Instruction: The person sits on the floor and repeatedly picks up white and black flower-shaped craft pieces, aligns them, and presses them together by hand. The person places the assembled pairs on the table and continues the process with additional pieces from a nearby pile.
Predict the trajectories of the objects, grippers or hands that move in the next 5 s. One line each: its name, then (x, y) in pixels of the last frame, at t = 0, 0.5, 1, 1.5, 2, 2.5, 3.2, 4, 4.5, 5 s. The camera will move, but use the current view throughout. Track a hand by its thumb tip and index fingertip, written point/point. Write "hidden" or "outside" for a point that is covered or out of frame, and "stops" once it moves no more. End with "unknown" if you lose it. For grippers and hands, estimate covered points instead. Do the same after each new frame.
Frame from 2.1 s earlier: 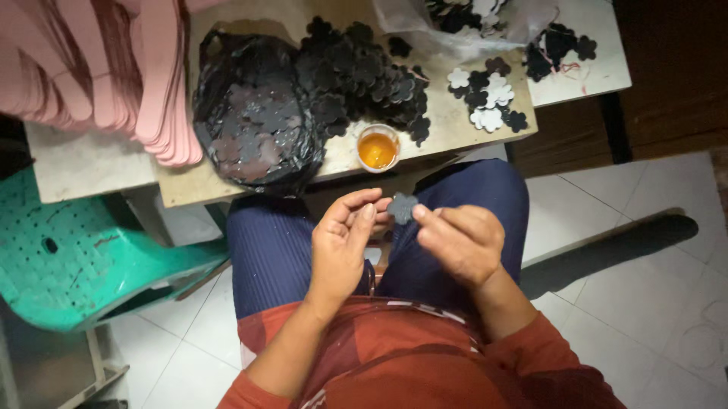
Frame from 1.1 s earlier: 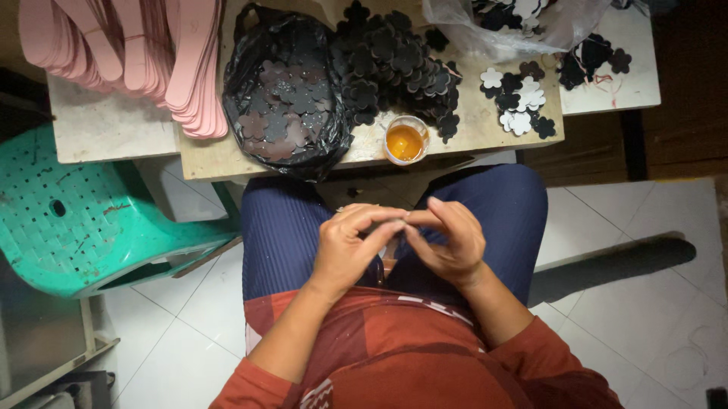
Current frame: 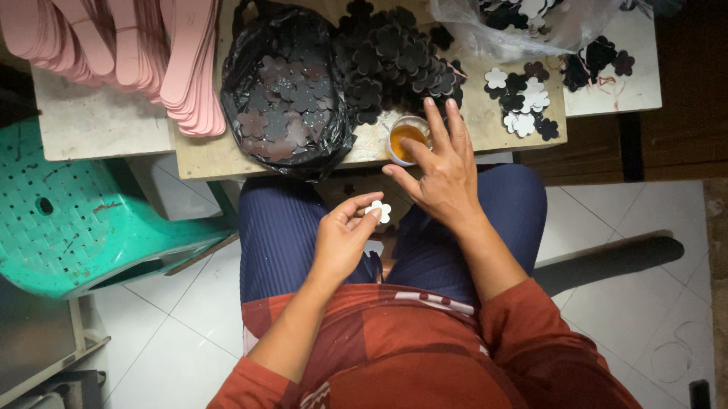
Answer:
small black-and-white flower cutout: (379, 211) (377, 207) (388, 206) (396, 217) (394, 217) (395, 216) (409, 221) (401, 221) (403, 219) (420, 192)
brown flower cutout: hidden hidden hidden hidden hidden hidden hidden (297, 159) (317, 165) (421, 256)
left hand: (379, 212)/(381, 195) (375, 208)/(376, 189) (381, 208)/(379, 179) (385, 219)/(383, 186) (382, 219)/(379, 188) (382, 216)/(382, 187) (328, 177)/(316, 183) (301, 164)/(287, 158) (312, 170)/(304, 160) (412, 260)/(424, 250)
right hand: (387, 171)/(406, 144) (405, 180)/(430, 161) (434, 227)/(429, 211) (416, 233)/(404, 215) (415, 233)/(400, 217) (427, 219)/(432, 193) (426, 222)/(440, 190) (416, 221)/(428, 189) (418, 222)/(434, 184) (436, 197)/(462, 164)

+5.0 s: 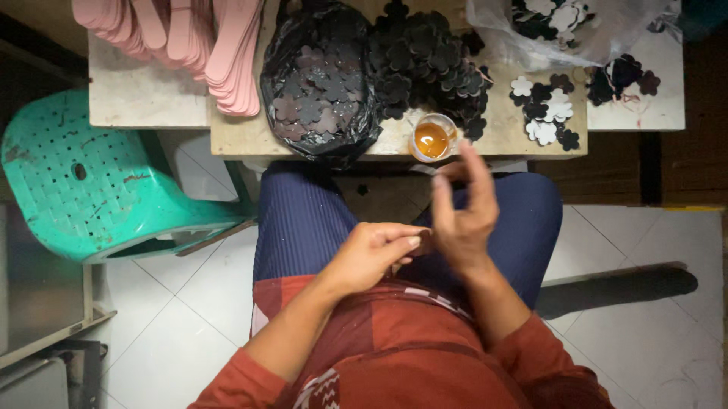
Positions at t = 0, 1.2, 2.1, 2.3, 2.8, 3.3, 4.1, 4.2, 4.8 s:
small black-and-white flower cutout: (425, 169) (422, 214) (420, 218) (419, 220) (418, 225) (416, 224) (411, 220) (409, 218) (406, 210)
brown flower cutout: (421, 241) (410, 216) (414, 213) (413, 215) (414, 221) (414, 221) (410, 220) (409, 218) (406, 211)
left hand: (411, 243)/(424, 236) (398, 215)/(408, 202) (393, 206)/(402, 181) (393, 206)/(402, 184) (395, 206)/(405, 189) (396, 207)/(406, 190) (414, 228)/(398, 183) (410, 224)/(392, 178) (408, 216)/(388, 172)
right hand: (440, 178)/(468, 144) (437, 211)/(451, 166) (439, 213)/(453, 167) (438, 215)/(451, 169) (434, 218)/(443, 171) (433, 219)/(441, 171) (429, 217)/(440, 171) (431, 209)/(446, 164) (422, 216)/(443, 164)

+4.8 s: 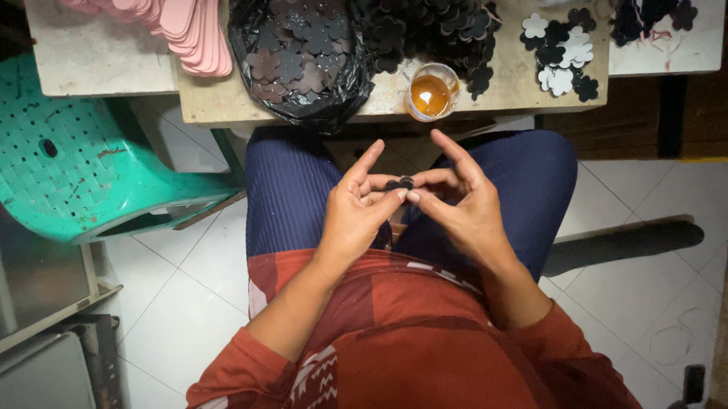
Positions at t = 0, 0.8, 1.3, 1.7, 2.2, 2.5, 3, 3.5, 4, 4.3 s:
small black-and-white flower cutout: (399, 185) (406, 183) (410, 181) (409, 181) (404, 183) (405, 186) (401, 178) (420, 158) hidden hidden
brown flower cutout: (399, 186) (406, 184) (408, 181) (408, 181) (404, 184) (405, 187) (401, 179) (419, 159) hidden hidden
left hand: (401, 192)/(379, 142) (399, 185)/(377, 140) (376, 167)/(363, 138) (400, 187)/(383, 147) (404, 191)/(390, 150) (399, 187)/(387, 152) (393, 185)/(385, 153) (384, 170)/(383, 150) (378, 154)/(388, 170) (386, 155)/(392, 156)
right hand: (416, 193)/(440, 132) (419, 186)/(439, 134) (423, 179)/(444, 131) (421, 181)/(444, 131) (416, 184)/(437, 132) (462, 157)/(479, 128) (409, 188)/(424, 138) (431, 162)/(450, 116) (531, 43)/outside (582, 61)/(671, 23)

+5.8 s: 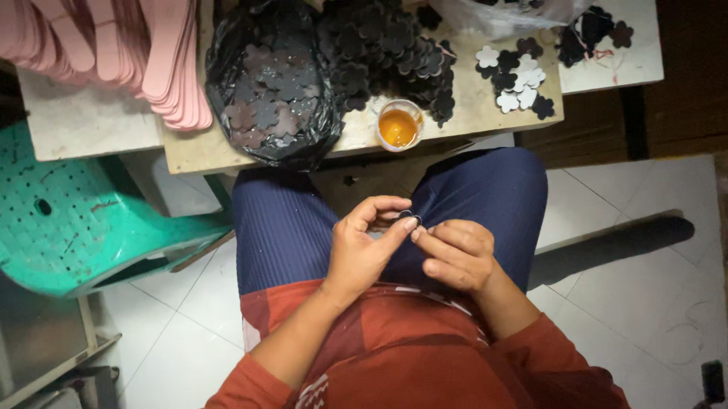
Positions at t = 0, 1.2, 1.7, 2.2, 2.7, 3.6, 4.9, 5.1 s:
small black-and-white flower cutout: (409, 219) (377, 206) (367, 199) (363, 199) (362, 196) (375, 202) (379, 212) (388, 204)
left hand: (409, 222)/(405, 202) (374, 210)/(374, 203) (366, 201)/(368, 190) (361, 197)/(364, 186) (357, 196)/(360, 178) (359, 204)/(351, 170) (360, 199)/(364, 180) (275, 154)/(271, 147)
right hand: (423, 251)/(430, 256) (409, 195)/(438, 152) (375, 159)/(393, 131) (377, 153)/(398, 130) (385, 168)/(408, 144) (386, 222)/(369, 204) (391, 213)/(399, 186) (397, 208)/(406, 180)

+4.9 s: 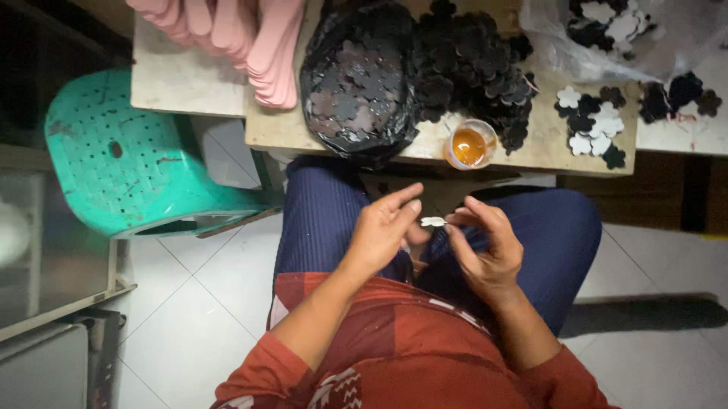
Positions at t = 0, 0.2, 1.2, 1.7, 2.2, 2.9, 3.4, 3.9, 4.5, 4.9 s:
brown flower cutout: hidden hidden hidden hidden hidden hidden hidden hidden (346, 116) (376, 139)
left hand: (416, 205)/(422, 188) (348, 143)/(346, 135) (372, 135)/(366, 106) (377, 87)/(361, 56) (401, 46)/outside (376, 64)/(388, 35) (371, 122)/(360, 60) (345, 77)/(332, 81) (350, 121)/(343, 94) (371, 142)/(369, 121)
right hand: (450, 225)/(470, 199) (456, 222)/(475, 195) (450, 220)/(464, 192) (446, 220)/(460, 191) (447, 217)/(459, 185) (446, 215)/(457, 185) (447, 216)/(458, 188) (446, 216)/(457, 188) (446, 214)/(457, 187) (451, 211)/(466, 183)

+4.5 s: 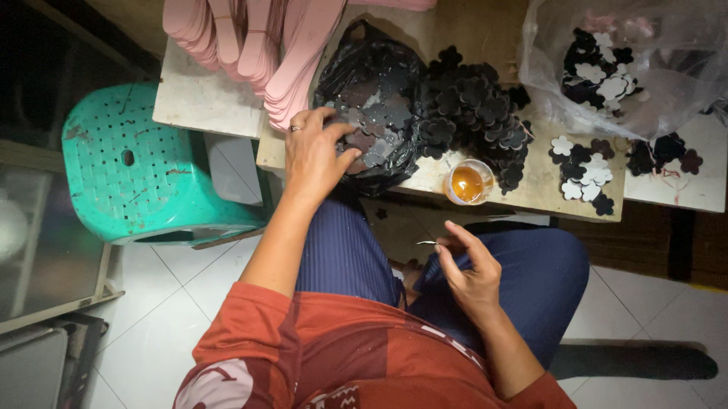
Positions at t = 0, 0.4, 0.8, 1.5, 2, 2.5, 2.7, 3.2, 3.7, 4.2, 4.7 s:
small black-and-white flower cutout: (427, 242) (430, 241) (435, 229) (465, 245) (454, 246) (442, 249) (434, 256) (429, 260) (417, 267) stops
brown flower cutout: (351, 149) (378, 173) (430, 289) (398, 265) (396, 264) (400, 262) (401, 265) (404, 260) (407, 262) (409, 270) (410, 271)
left hand: (355, 154)/(351, 129) (373, 176)/(373, 156) (428, 289)/(431, 288) (399, 256)/(404, 251) (399, 254)/(404, 251) (402, 253)/(405, 244) (401, 257)/(402, 245) (398, 255)/(401, 243) (396, 255)/(406, 236) stops
right hand: (440, 248)/(451, 223) (444, 246)/(460, 221) (453, 237)/(477, 213) (478, 254)/(510, 228) (466, 254)/(496, 226) (455, 257)/(480, 222) (448, 262)/(466, 224) (444, 263)/(459, 227) (434, 269)/(449, 229) stops

